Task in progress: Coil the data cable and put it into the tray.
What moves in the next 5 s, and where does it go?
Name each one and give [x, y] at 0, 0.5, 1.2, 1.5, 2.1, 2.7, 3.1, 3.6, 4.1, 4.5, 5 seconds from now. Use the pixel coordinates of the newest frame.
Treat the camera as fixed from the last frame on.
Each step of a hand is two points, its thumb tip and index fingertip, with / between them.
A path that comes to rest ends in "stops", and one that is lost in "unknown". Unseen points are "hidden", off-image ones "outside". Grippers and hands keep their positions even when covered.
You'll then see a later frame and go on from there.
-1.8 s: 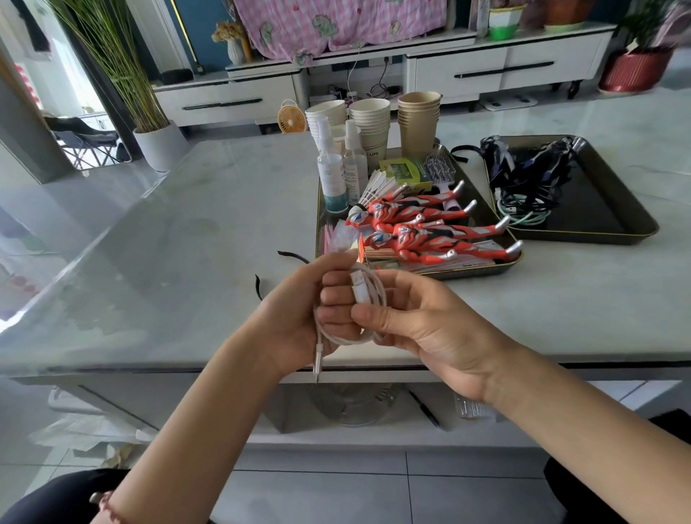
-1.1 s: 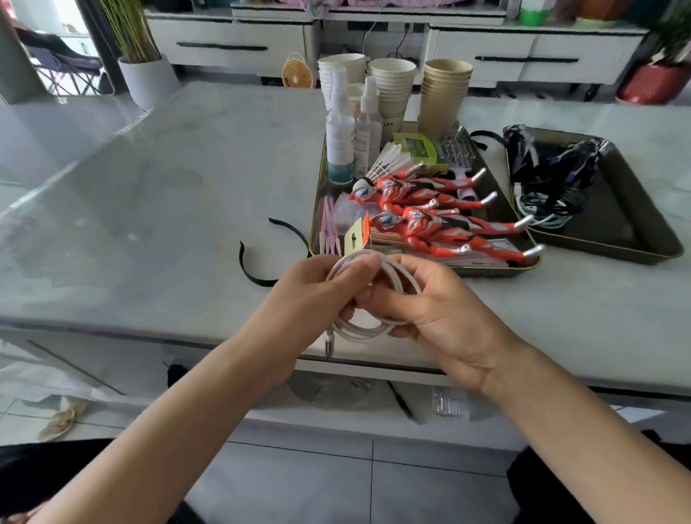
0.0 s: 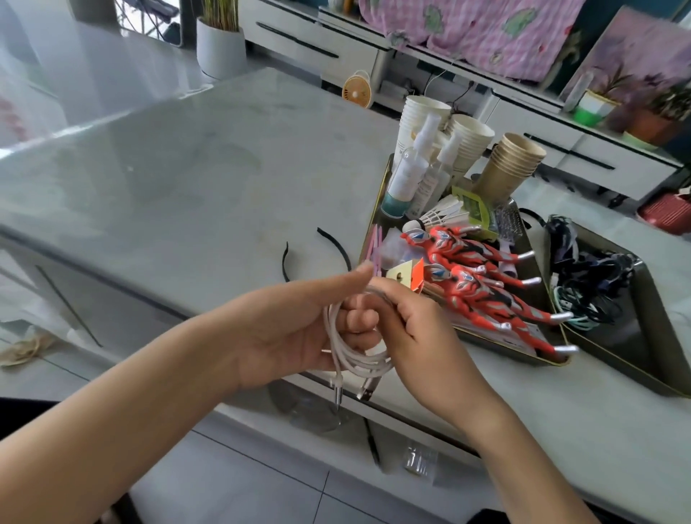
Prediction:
white USB cable: [360, 335] [323, 295] [318, 259] [338, 279] [364, 292] [355, 288] [341, 277] [349, 265] [333, 344] [309, 345] [332, 310]
left hand: [381, 272]/[382, 312] [308, 236]/[275, 272] [280, 208]/[285, 254] [317, 225]/[307, 278] [343, 241]/[345, 291] [328, 251]/[338, 266] [304, 245]/[315, 266] [311, 240]/[331, 271] [335, 269]/[350, 339] [317, 271]/[307, 312] [309, 271]/[332, 300]
right hand: [363, 293]/[336, 295] [368, 288]/[336, 295] [314, 323]/[320, 311] [348, 302]/[362, 278] [360, 302]/[362, 301] [377, 303]/[339, 276] [353, 307]/[339, 288] [361, 299]/[363, 282] [363, 326]/[337, 319] [334, 321]/[316, 323] [356, 288]/[349, 319]

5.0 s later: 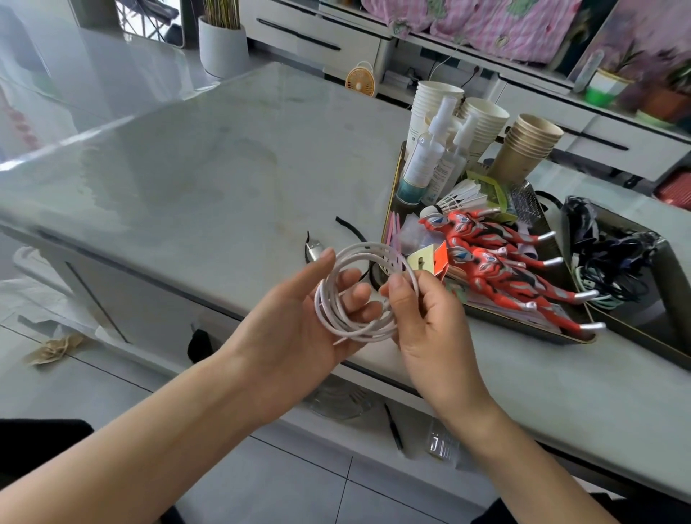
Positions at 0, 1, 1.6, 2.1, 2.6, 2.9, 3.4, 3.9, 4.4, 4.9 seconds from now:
white USB cable: [364, 293] [302, 282] [348, 368] [369, 351] [267, 254] [267, 260] [357, 264] outside outside outside
black velcro strap: [343, 248] [343, 248] [343, 248] [343, 248] [343, 248] [331, 244] [509, 235] outside outside outside
left hand: [341, 254]/[365, 282] [282, 225]/[271, 257] [351, 296]/[340, 332] [363, 263]/[406, 344] [270, 205]/[282, 227] [266, 204]/[272, 231] [344, 182]/[352, 227] outside outside outside
right hand: [386, 271]/[378, 302] [378, 286]/[363, 272] [349, 296]/[329, 314] [399, 269]/[382, 303] [360, 271]/[348, 266] [326, 267]/[326, 259] [513, 221]/[509, 218] outside outside outside

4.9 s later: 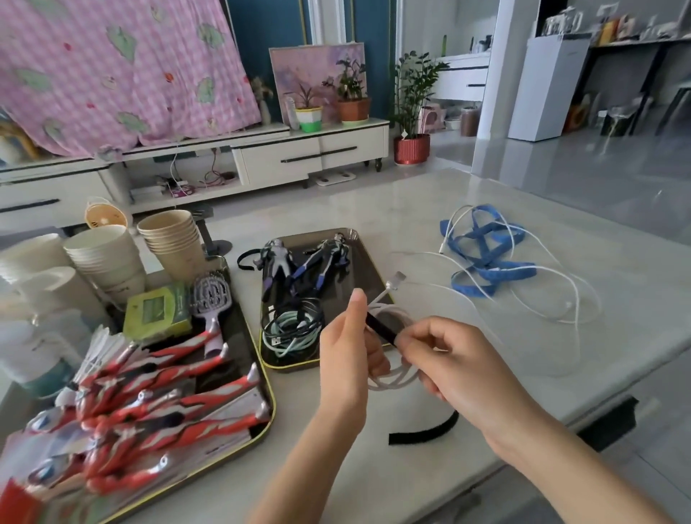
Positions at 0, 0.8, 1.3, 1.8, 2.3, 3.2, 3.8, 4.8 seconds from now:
white USB cable: [389, 348] [370, 319] [352, 338] [383, 363] [417, 406] [426, 423] [422, 412] [428, 383]
black velcro strap: [423, 378] [397, 373] [388, 366] [383, 369] [415, 404] [420, 413] [416, 396] [430, 376]
left hand: [361, 293]/[358, 340] [343, 286]/[347, 332] [316, 298]/[310, 335] [363, 314]/[343, 348] [411, 351]/[411, 389] [414, 364]/[410, 401] [404, 333]/[397, 370] [424, 345]/[435, 358]
right hand: [395, 336]/[391, 351] [373, 336]/[376, 351] [403, 392]/[406, 404] [412, 360]/[385, 360] [425, 359]/[419, 356] [421, 347]/[436, 365] [417, 321]/[423, 336] [435, 312]/[435, 331]

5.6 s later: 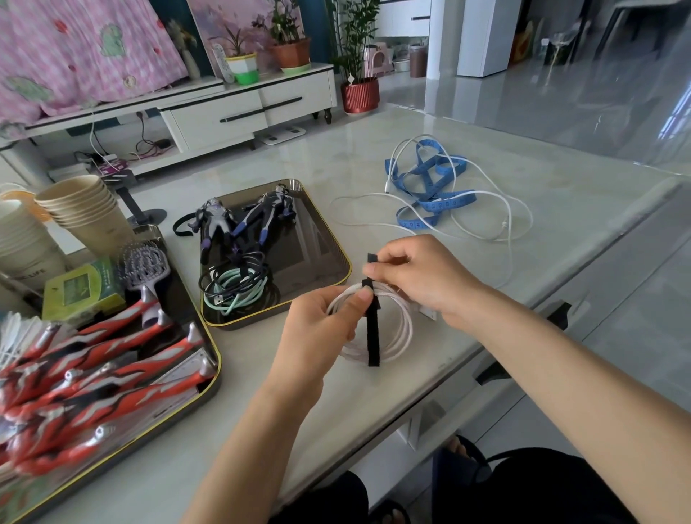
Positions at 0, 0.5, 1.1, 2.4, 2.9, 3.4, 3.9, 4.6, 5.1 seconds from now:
white USB cable: [371, 323] [371, 329] [359, 327] [296, 238] [257, 263] [265, 269] stops
black velcro strap: [373, 316] [370, 318] [364, 323] [314, 235] [284, 269] [280, 266] stops
white USB cable: [462, 234] [462, 234] [462, 234] [462, 234] [462, 234] [462, 234] [441, 235] [422, 211] [365, 211]
left hand: [365, 287]/[376, 304] [367, 294]/[376, 310] [347, 284]/[355, 303] [230, 262]/[242, 254] [271, 283]/[278, 256] [278, 286]/[283, 264] [311, 292]/[325, 276] [381, 195]/[398, 192] [304, 204]/[347, 207]
right hand: [361, 266]/[377, 282] [354, 270]/[360, 268] [363, 291]/[362, 293] [332, 221]/[330, 215] [300, 256]/[300, 272] [319, 249]/[307, 249] [439, 248]/[431, 247] [428, 185]/[417, 179] [330, 247]/[321, 256]

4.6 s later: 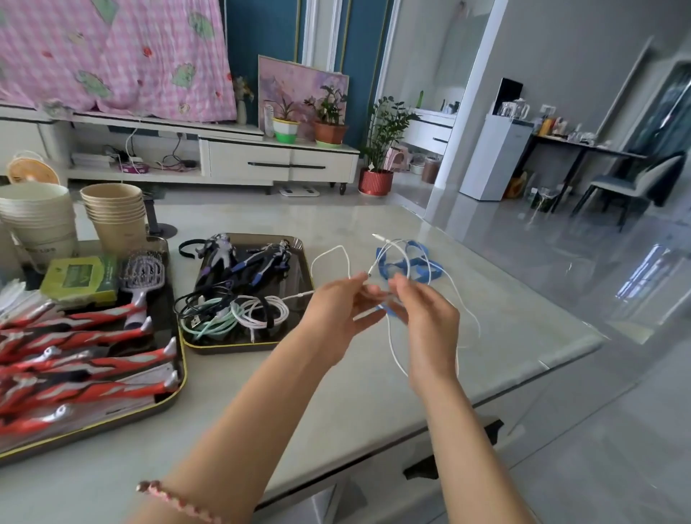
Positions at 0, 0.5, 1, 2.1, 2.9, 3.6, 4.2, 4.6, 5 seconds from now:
white USB cable: [389, 303] [347, 293] [314, 310] [230, 341] [255, 337] [235, 325] [236, 318] [192, 311] [241, 368]
left hand: [364, 279]/[377, 282] [304, 270]/[335, 283] [235, 251]/[231, 256] [192, 281]/[199, 276] [251, 331]/[254, 345] [232, 294]/[250, 299] [243, 300]/[266, 296] [193, 277]/[204, 274] [268, 319]/[268, 353]
right hand: [400, 283]/[393, 276] [313, 308]/[305, 314] [281, 339]/[322, 358] [213, 330]/[252, 356] [254, 318]/[291, 334] [260, 308]/[257, 300] [237, 309]/[235, 348] [225, 351]/[231, 373] [266, 360]/[285, 374]

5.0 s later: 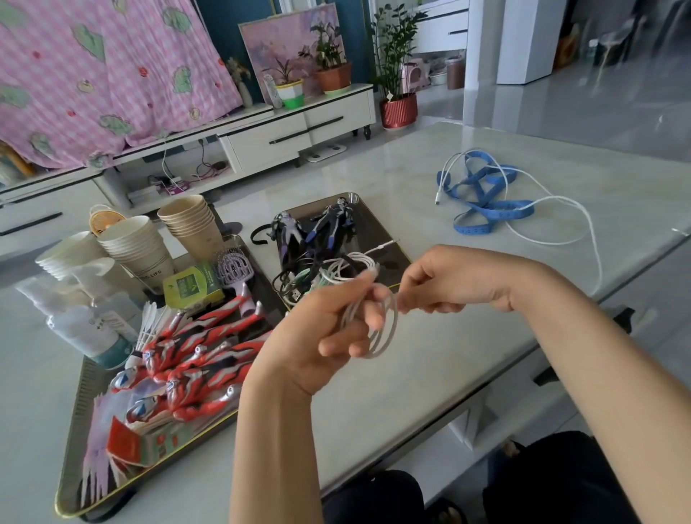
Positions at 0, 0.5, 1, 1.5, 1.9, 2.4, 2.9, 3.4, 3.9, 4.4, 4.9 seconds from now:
white USB cable: [370, 319] [337, 273] [318, 280] [374, 322] [339, 277] [324, 276] [398, 312] [399, 353] [335, 284] [354, 287] [336, 278]
left hand: [373, 269]/[387, 299] [321, 263]/[357, 285] [298, 253]/[303, 244] [381, 277]/[405, 307] [334, 266]/[359, 286] [307, 244]/[302, 246] [391, 271]/[404, 287] [425, 315]/[445, 351] [320, 246]/[352, 243] [346, 261]/[359, 270] [301, 254]/[302, 278]
right hand: [381, 309]/[403, 316] [355, 269]/[350, 293] [332, 310]/[358, 341] [381, 291]/[421, 301] [350, 273]/[345, 292] [348, 314]/[353, 348] [400, 313]/[424, 318] [411, 320]/[422, 329] [345, 282]/[356, 316] [388, 326]/[385, 302] [369, 251]/[356, 241]

